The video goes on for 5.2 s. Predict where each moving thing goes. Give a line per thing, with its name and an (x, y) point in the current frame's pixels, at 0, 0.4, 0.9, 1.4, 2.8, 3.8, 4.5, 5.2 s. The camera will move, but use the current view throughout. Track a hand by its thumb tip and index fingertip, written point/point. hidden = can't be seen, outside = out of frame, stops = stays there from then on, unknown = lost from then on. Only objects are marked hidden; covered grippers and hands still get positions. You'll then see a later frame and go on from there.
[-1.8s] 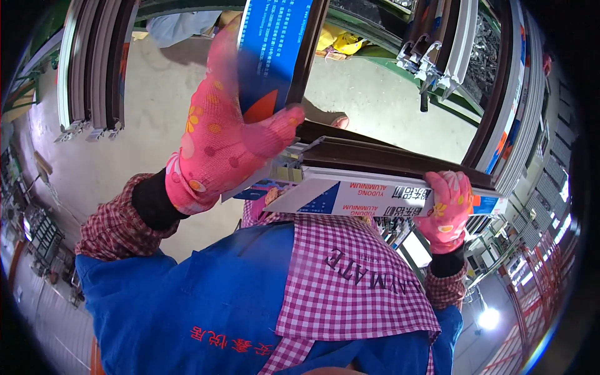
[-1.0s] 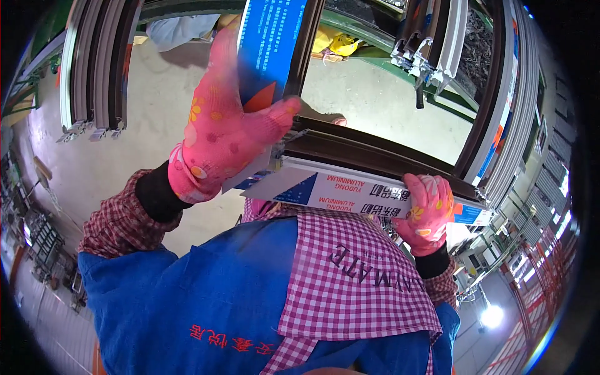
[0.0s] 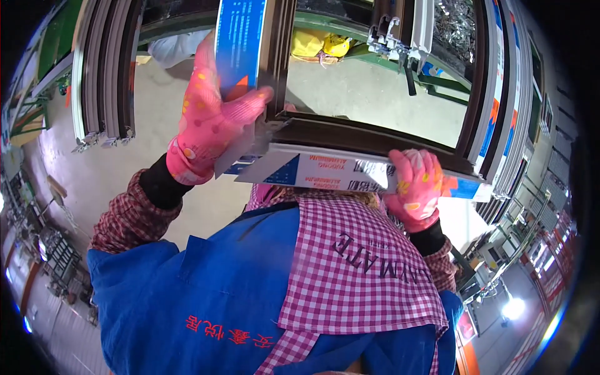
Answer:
long aluminium profile with printed film: (249, 45) (251, 35) (258, 35) (258, 35) (246, 38) (241, 48) outside outside
short mitred aluminium profile with printed film: (361, 167) (361, 164) (368, 161) (365, 162) (367, 163) (364, 154) (384, 156) (380, 158)
long aluminium profile with printed film: (511, 80) (511, 80) (511, 80) (511, 80) (511, 80) (511, 80) (527, 118) (510, 126)
left hand: (264, 92)/(240, 35) (262, 88)/(227, 21) (269, 115)/(284, 95) (194, 86)/(177, 40) (222, 105)/(232, 65) (199, 68)/(223, 56) (187, 109)/(172, 68) (413, 178)/(436, 161)
right hand: (385, 186)/(392, 150) (373, 190)/(383, 148) (413, 183)/(429, 163) (409, 182)/(426, 161) (413, 182)/(424, 153) (416, 180)/(426, 156) (504, 158)/(515, 152) (490, 157)/(501, 135)

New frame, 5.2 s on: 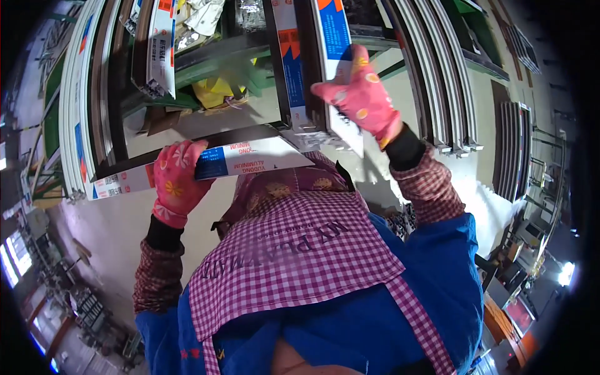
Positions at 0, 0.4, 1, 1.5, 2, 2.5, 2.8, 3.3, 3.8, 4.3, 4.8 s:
short mitred aluminium profile with printed film: (192, 164) (189, 170) (192, 177) (197, 180) (196, 176) (186, 163) stops
long aluminium profile with printed film: (331, 28) (318, 32) (309, 25) (281, 30) (287, 44) (27, 114) stops
short mitred aluminium profile with printed film: (159, 42) (159, 42) (159, 42) (159, 42) (159, 42) (159, 42) (159, 42) (125, 40) (140, 153) (176, 173) (155, 174)
long aluminium profile with printed film: hidden hidden hidden hidden hidden hidden hidden (75, 86) (75, 86) (85, 70) (92, 62)
left hand: (210, 169)/(203, 142) (208, 171)/(206, 148) (207, 176)/(211, 149) (210, 174)/(214, 147) (205, 174)/(210, 148) (196, 134)/(190, 90) (146, 41)/(132, 49) (104, 61)/(99, 48) (68, 149)/(66, 135) (99, 151)/(91, 139) (106, 142)/(106, 141)
right hand: (317, 88)/(343, 50) (298, 97)/(328, 53) (301, 102)/(329, 54) (277, 104)/(306, 54) (273, 105)/(299, 56) (329, 75)/(335, 52) (379, 119)/(378, 105) (308, 37)/outside (127, 164)/(98, 147) (168, 202)/(154, 172) (151, 206)/(140, 176)

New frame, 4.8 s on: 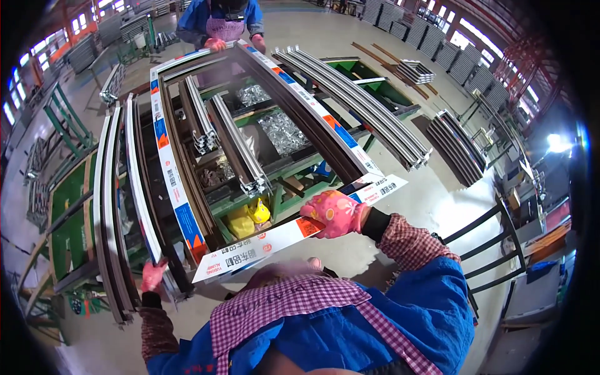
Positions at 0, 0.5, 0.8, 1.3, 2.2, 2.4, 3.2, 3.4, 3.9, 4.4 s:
long aluminium profile with printed film: (134, 178) (142, 168) stops
left hand: (164, 260)/(158, 263) (170, 256)/(165, 249) (171, 265)/(172, 259) (170, 264)/(170, 257) (174, 270)/(175, 260) stops

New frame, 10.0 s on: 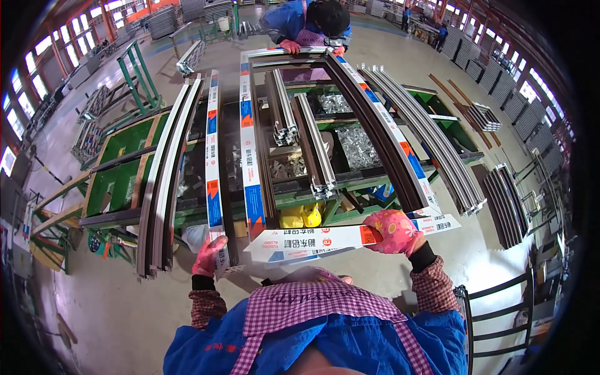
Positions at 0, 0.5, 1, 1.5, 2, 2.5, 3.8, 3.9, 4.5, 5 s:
left hand: (218, 249)/(218, 233) (222, 248)/(222, 237) (220, 248)/(222, 236) (219, 247)/(219, 235) (219, 249)/(219, 235) (220, 247)/(220, 234) (221, 245)/(221, 235) (221, 245)/(220, 236) (206, 244)/(212, 238) (201, 243)/(205, 240)

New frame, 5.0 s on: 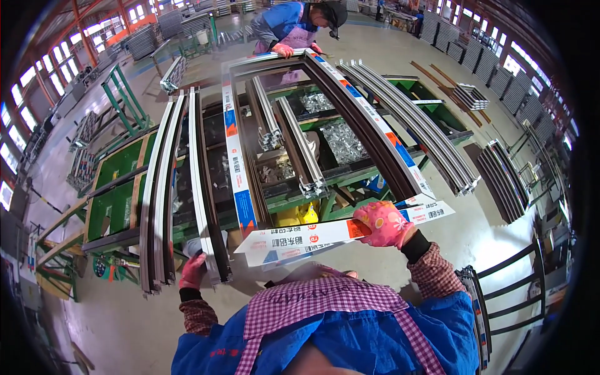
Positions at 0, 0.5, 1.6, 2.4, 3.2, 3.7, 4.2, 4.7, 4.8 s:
long aluminium profile with printed film: (234, 149) (241, 147) (254, 140) stops
short mitred aluminium profile with printed film: (343, 230) (410, 159) (408, 162) stops
left hand: (202, 253)/(205, 250) (255, 258)/(239, 237) (264, 272)/(237, 249) (264, 273)/(237, 251) (264, 276)/(236, 254) (261, 276)/(239, 254) (269, 273)/(239, 252) stops
right hand: (362, 239)/(360, 219) (421, 177)/(425, 165) (424, 181)/(418, 164) stops

